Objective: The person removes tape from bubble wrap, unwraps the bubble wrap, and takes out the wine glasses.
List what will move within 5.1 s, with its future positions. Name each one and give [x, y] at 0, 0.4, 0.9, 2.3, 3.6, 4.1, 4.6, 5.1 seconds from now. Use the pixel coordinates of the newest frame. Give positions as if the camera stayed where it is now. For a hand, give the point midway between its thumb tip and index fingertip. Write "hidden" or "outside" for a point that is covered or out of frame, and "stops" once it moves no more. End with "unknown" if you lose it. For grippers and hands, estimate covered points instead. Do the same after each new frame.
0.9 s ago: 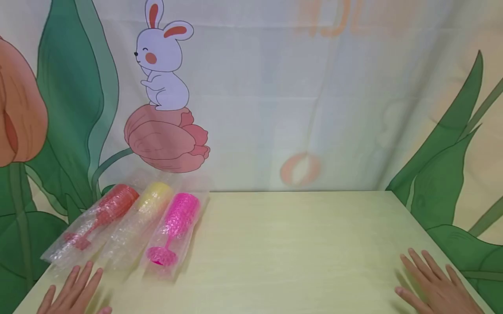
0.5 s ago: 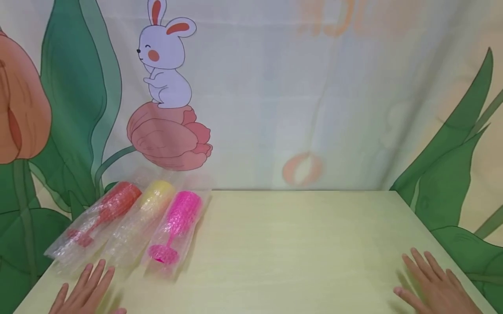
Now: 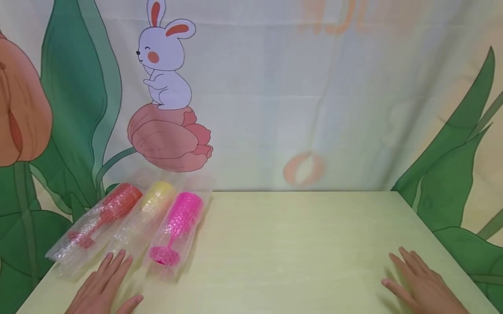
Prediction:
pink plastic wine glass: [179, 227] [179, 227] [179, 227] [182, 225] [220, 228] [234, 231] [241, 234] [249, 240]
clear bubble wrap sheet: [180, 230] [180, 230] [180, 230] [184, 229] [220, 229] [235, 232] [241, 235] [250, 242]
left hand: [147, 264] [152, 256] [159, 248] [177, 228] [215, 230] [229, 231] [236, 235] [245, 238]
right hand: [365, 255] [345, 254] [310, 250] [246, 245] [237, 238] [243, 232] [247, 233] [255, 239]

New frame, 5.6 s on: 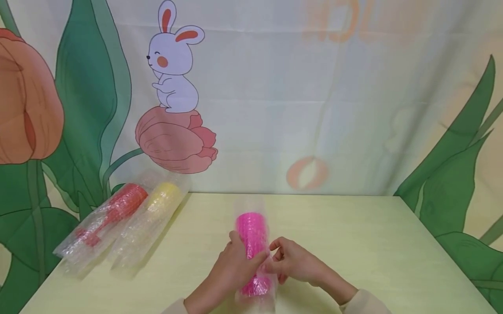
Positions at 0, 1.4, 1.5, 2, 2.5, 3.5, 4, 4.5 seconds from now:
right hand: [259, 248] [258, 246] [260, 243] [258, 239] [258, 237] stops

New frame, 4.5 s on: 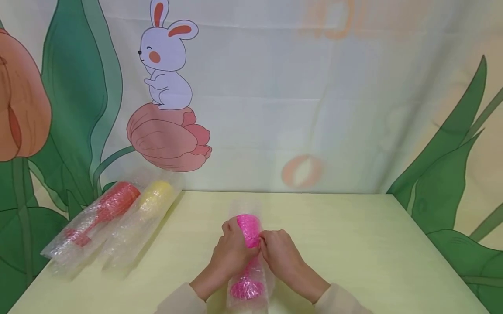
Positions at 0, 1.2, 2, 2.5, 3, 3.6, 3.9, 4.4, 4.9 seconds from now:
right hand: [255, 233] [255, 225] [260, 220] [260, 216] [257, 226] [255, 225] [254, 225] [253, 221] [252, 219]

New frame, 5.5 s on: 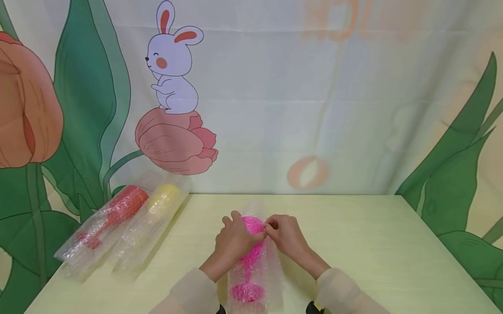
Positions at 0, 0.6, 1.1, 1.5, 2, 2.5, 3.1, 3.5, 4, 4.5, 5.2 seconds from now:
right hand: [258, 220] [256, 217] [256, 217] [257, 218] [253, 216] [253, 214] [252, 213] [255, 213] [259, 209] [263, 207] [265, 204]

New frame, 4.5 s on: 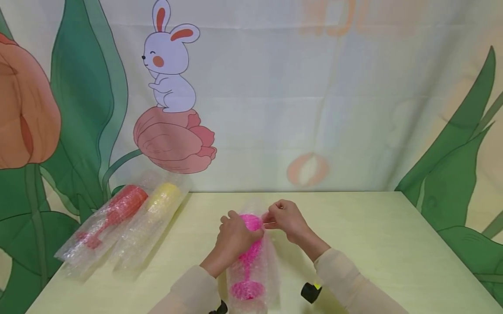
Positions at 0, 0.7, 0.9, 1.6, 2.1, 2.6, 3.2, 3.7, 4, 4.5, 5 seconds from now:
pink plastic wine glass: [249, 250] [249, 249] [249, 250] [247, 250] [243, 251] [240, 251] [233, 248] [235, 246] [236, 245] [236, 244] [237, 240]
clear bubble wrap sheet: [254, 255] [256, 253] [255, 254] [257, 254] [251, 254] [251, 255] [250, 252] [255, 250] [257, 250] [259, 249] [264, 247]
left hand: [245, 219] [242, 215] [242, 216] [245, 219] [242, 215] [238, 219] [232, 217] [239, 212] [243, 214] [240, 213] [236, 209]
right hand: [263, 205] [265, 202] [260, 211] [260, 226] [255, 225] [257, 224] [264, 229] [270, 227] [271, 225] [275, 224] [281, 222]

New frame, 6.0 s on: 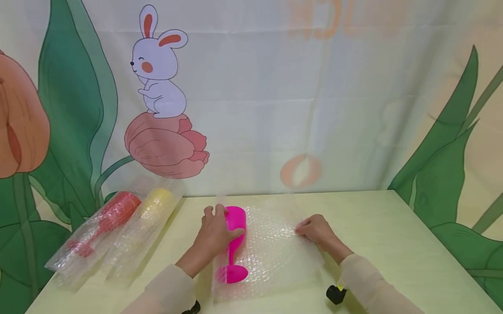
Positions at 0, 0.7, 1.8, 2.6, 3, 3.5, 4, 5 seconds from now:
pink plastic wine glass: [233, 241] [227, 241] [217, 241] [207, 241] [204, 241] [202, 237] [203, 231] [215, 233]
clear bubble wrap sheet: [266, 249] [263, 247] [258, 249] [255, 251] [254, 251] [254, 251] [254, 250] [256, 246]
left hand: [231, 215] [229, 213] [219, 216] [208, 213] [201, 215] [199, 215] [198, 206] [212, 210]

